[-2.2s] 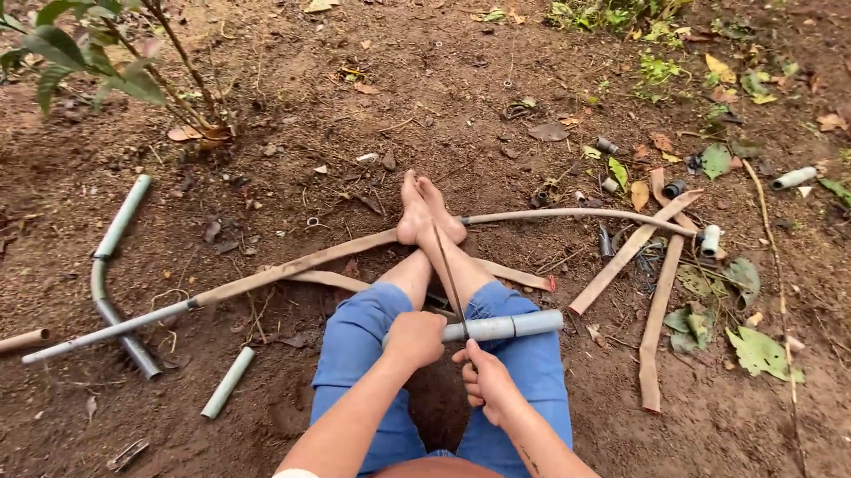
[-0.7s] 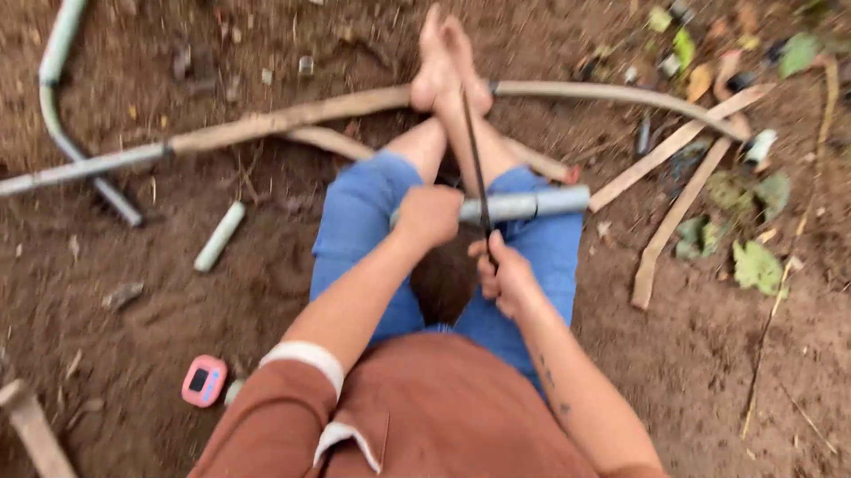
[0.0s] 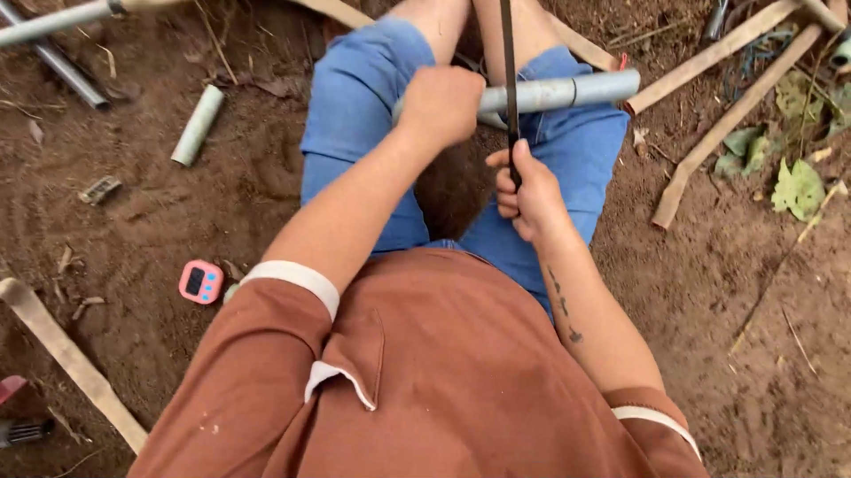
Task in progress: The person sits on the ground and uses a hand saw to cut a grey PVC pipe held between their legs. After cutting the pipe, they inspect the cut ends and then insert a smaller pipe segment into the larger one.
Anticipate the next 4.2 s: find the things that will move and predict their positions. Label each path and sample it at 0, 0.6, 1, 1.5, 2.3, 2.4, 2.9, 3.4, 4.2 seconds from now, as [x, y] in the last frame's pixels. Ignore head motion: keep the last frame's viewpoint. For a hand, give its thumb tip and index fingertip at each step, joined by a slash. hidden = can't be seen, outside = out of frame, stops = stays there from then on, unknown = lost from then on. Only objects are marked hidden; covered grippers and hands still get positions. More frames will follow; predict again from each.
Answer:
hacksaw blade with black handle: [509, 73] [505, 71] [504, 81] [500, 85] [476, 81] [482, 94] [494, 96] [517, 86] [495, 102]
grey PVC pipe with elbow joint: [432, 105] [429, 110] [427, 108] [422, 108] [402, 100] [406, 103] [430, 134] [433, 107] [411, 107]
straight grey PVC pipe section: [576, 90] [575, 99] [573, 96] [572, 88] [544, 24] [554, 48] [567, 110] [585, 85] [553, 73]
left hand: [457, 101]/[459, 100] [454, 108]/[457, 107] [451, 107]/[455, 105] [446, 108]/[451, 103] [438, 102]/[430, 83] [443, 107]/[435, 87] [460, 140]/[455, 128] [477, 122]/[467, 102] [445, 110]/[436, 97]
right hand: [525, 141]/[495, 161] [524, 138]/[492, 159] [523, 145]/[492, 163] [523, 163]/[492, 182] [518, 179]/[490, 203] [510, 196]/[489, 217] [519, 188]/[495, 204] [529, 203]/[510, 217] [523, 189]/[499, 212]

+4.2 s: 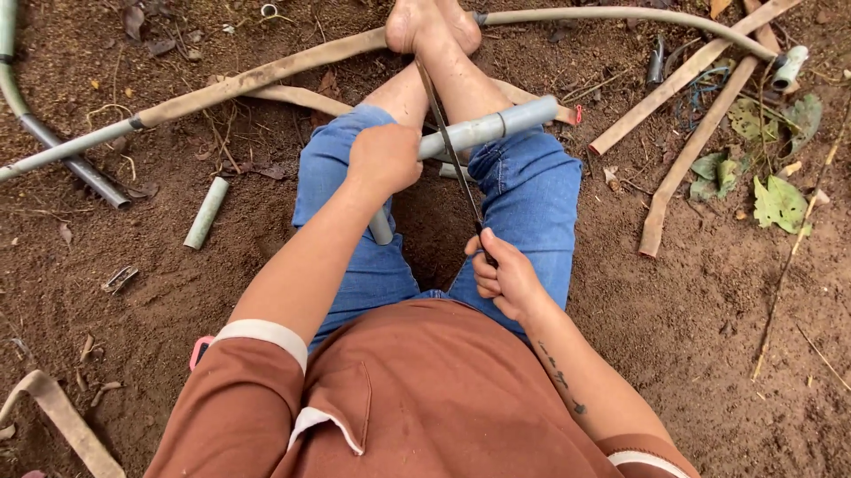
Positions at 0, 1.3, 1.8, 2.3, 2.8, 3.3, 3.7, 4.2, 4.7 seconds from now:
hacksaw blade with black handle: [452, 154] [657, 101] [591, 67] [614, 76] [619, 79] [585, 139] [745, 132] [749, 228] [616, 106]
grey PVC pipe with elbow joint: [382, 166] [396, 232] [413, 236] [415, 238] [414, 237] [420, 230] [407, 226] [313, 173] [345, 210]
straight grey PVC pipe section: [503, 123] [558, 158] [540, 138] [547, 149] [541, 157] [511, 195] [648, 189] [583, 240] [583, 240]
left hand: [412, 165]/[403, 155] [448, 224]/[445, 206] [468, 243]/[467, 227] [469, 243]/[459, 234] [465, 240]/[459, 234] [464, 219]/[455, 213] [441, 209]/[434, 208] [368, 156]/[359, 144] [310, 131]/[353, 158]
right hand: [489, 227]/[471, 250] [545, 169]/[575, 152] [528, 133]/[539, 137] [538, 142]/[538, 145] [537, 145]/[536, 150] [506, 177]/[501, 186] [647, 170]/[643, 176] [700, 257]/[692, 246] [594, 222]/[581, 215]

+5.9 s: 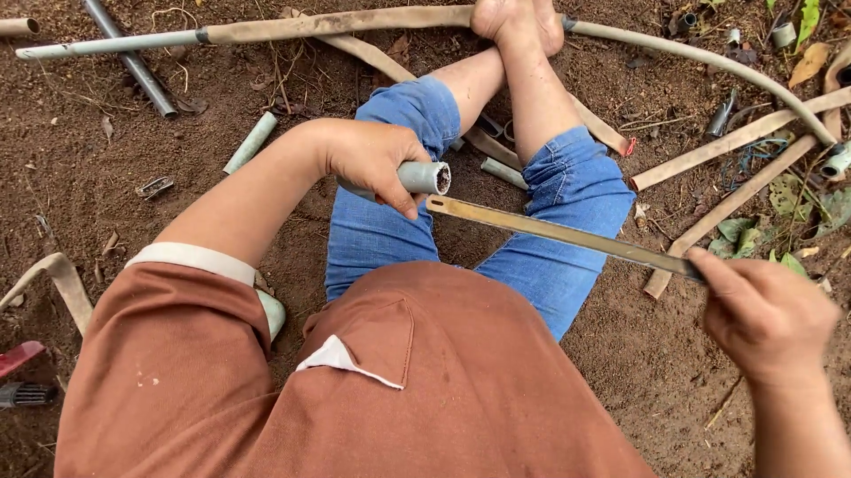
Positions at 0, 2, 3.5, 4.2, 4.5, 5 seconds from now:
hacksaw blade with black handle: [565, 235] [630, 201] [608, 166] [530, 191] [623, 195] [579, 155]
grey PVC pipe with elbow joint: [372, 178] [426, 170] [432, 103] [427, 78] [458, 206] [436, 92]
left hand: [406, 220]/[410, 208] [452, 209]/[457, 202] [461, 146]/[467, 131] [485, 111]/[476, 113] [492, 251]/[476, 237] [476, 134]/[477, 121]
right hand: [713, 257]/[698, 248] [809, 212]/[796, 222] [702, 184]/[720, 221] [602, 243]/[598, 251] [735, 162]/[742, 161] [658, 181]/[685, 210]

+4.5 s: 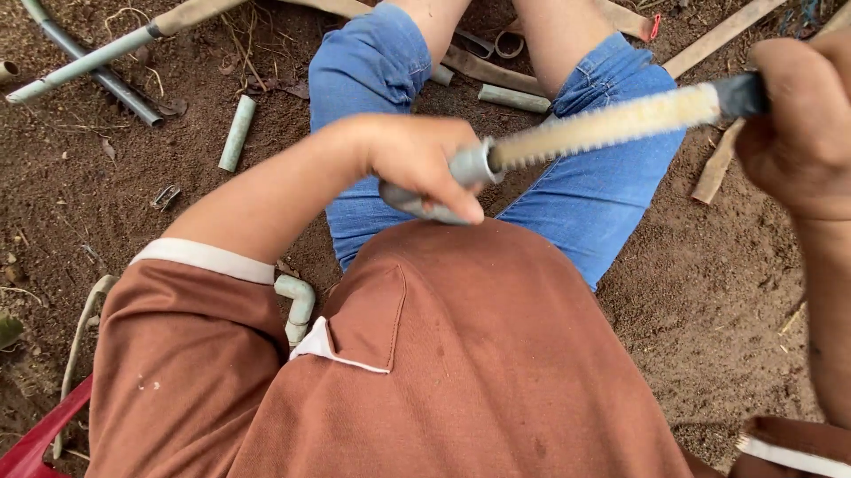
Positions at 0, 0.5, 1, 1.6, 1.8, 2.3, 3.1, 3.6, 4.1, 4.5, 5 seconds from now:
hacksaw blade with black handle: [612, 125] [555, 91] [509, 153] [532, 133] [533, 153] [613, 147] [564, 100] [524, 56] [541, 29] outside [472, 26]
grey PVC pipe with elbow joint: [419, 183] [371, 63] [399, 43] [382, 113] [373, 138] [343, 107] [420, 88] [439, 100] [486, 151] [496, 150] [466, 120]
left hand: [466, 224]/[446, 212] [428, 98]/[424, 83] [454, 40]/[457, 32] [425, 148]/[414, 134] [419, 178]/[398, 156] [361, 145]/[378, 111] [440, 103]/[430, 70] [473, 122]/[449, 96] [507, 177]/[493, 154] [449, 115]/[457, 113] [457, 113]/[477, 137]
right hand: [738, 53]/[745, 50] [650, 100]/[688, 126] [579, 235]/[579, 281] [629, 128]/[637, 145] [644, 165]/[638, 160] [721, 195]/[698, 182] [566, 190]/[551, 198] [550, 178]/[553, 179] [538, 168]/[553, 149] [522, 158]/[527, 147] [484, 164]/[487, 167]

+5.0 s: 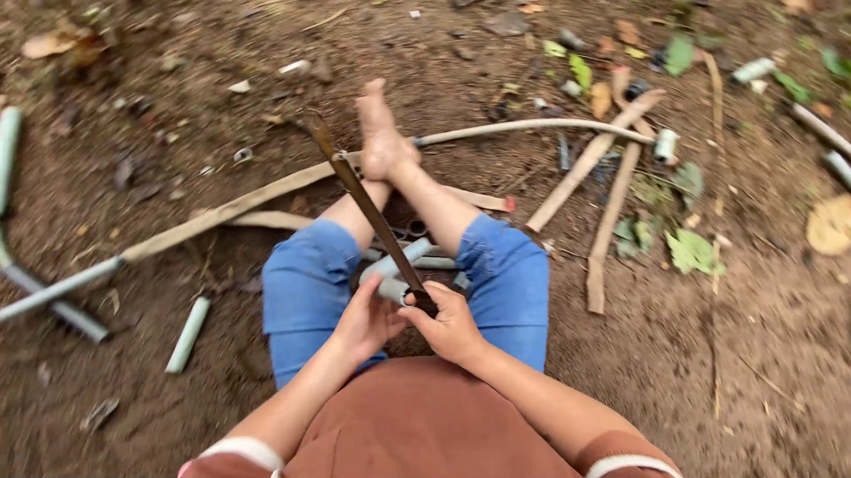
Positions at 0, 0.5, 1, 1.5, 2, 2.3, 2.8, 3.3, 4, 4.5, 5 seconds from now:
hacksaw blade with black handle: [372, 216] [397, 253] [415, 330] [371, 286] [390, 282] [434, 270] [439, 272] [423, 277] [412, 266] [416, 279] [418, 291]
grey PVC pipe with elbow joint: [383, 275] [203, 180] [197, 187] [243, 168] [256, 153] [267, 157] [262, 171] [243, 167] [272, 182] [276, 136] [214, 170]
left hand: [375, 270]/[397, 284] [188, 176]/[230, 175] [195, 183]/[224, 183] [237, 168]/[241, 168] [278, 162]/[279, 164] [312, 181]/[315, 181] [304, 188]/[294, 169] [282, 178]/[261, 169] [280, 170]/[283, 159] [298, 159]/[309, 145] [233, 170]/[242, 155]
right hand: [401, 308]/[404, 309] [458, 335]/[447, 308] [460, 362]/[446, 338] [465, 365]/[452, 352] [476, 354]/[462, 338] [499, 324]/[505, 296] [500, 317]/[517, 296] [493, 318]/[497, 301] [487, 308]/[484, 295] [460, 373]/[445, 373] [485, 364]/[470, 345]

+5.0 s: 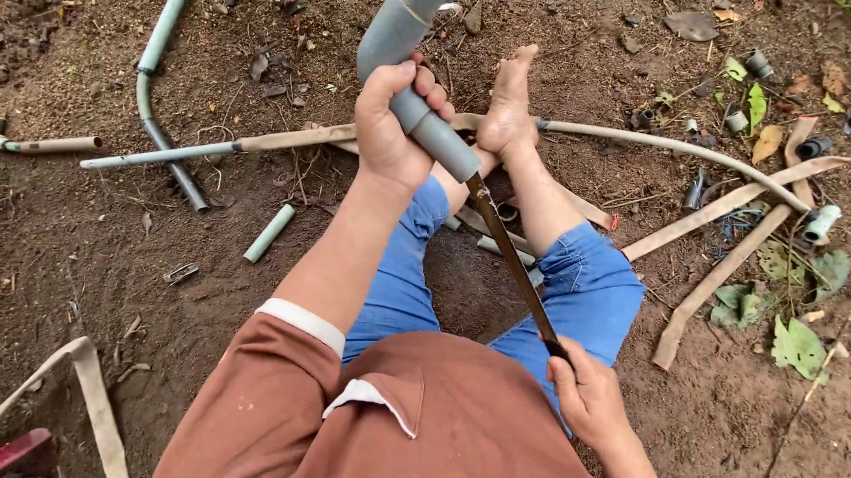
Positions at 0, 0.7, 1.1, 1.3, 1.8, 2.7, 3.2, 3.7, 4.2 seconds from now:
hacksaw blade with black handle: [512, 263] [470, 295] [468, 282] [470, 278] [498, 226] [546, 221] [540, 209] [662, 235] [555, 119]
grey PVC pipe with elbow joint: [388, 64] [412, 57] [391, 29] [398, 31] [395, 55] [377, 60] [369, 49] [202, 51] [441, 119]
left hand: [407, 70]/[417, 58] [425, 87]/[443, 76] [397, 59]/[418, 43] [406, 58]/[424, 41] [420, 72]/[416, 82] [396, 71]/[401, 66] [403, 61]/[402, 61] [221, 34]/[238, 61] [457, 117]/[468, 146]
right hand: [554, 361]/[545, 336] [515, 377]/[522, 406] [524, 383]/[509, 393] [504, 376]/[488, 375] [539, 278]/[535, 264] [648, 262]/[666, 220] [642, 264]/[636, 234] [488, 91]/[496, 71] [549, 239]/[546, 225]

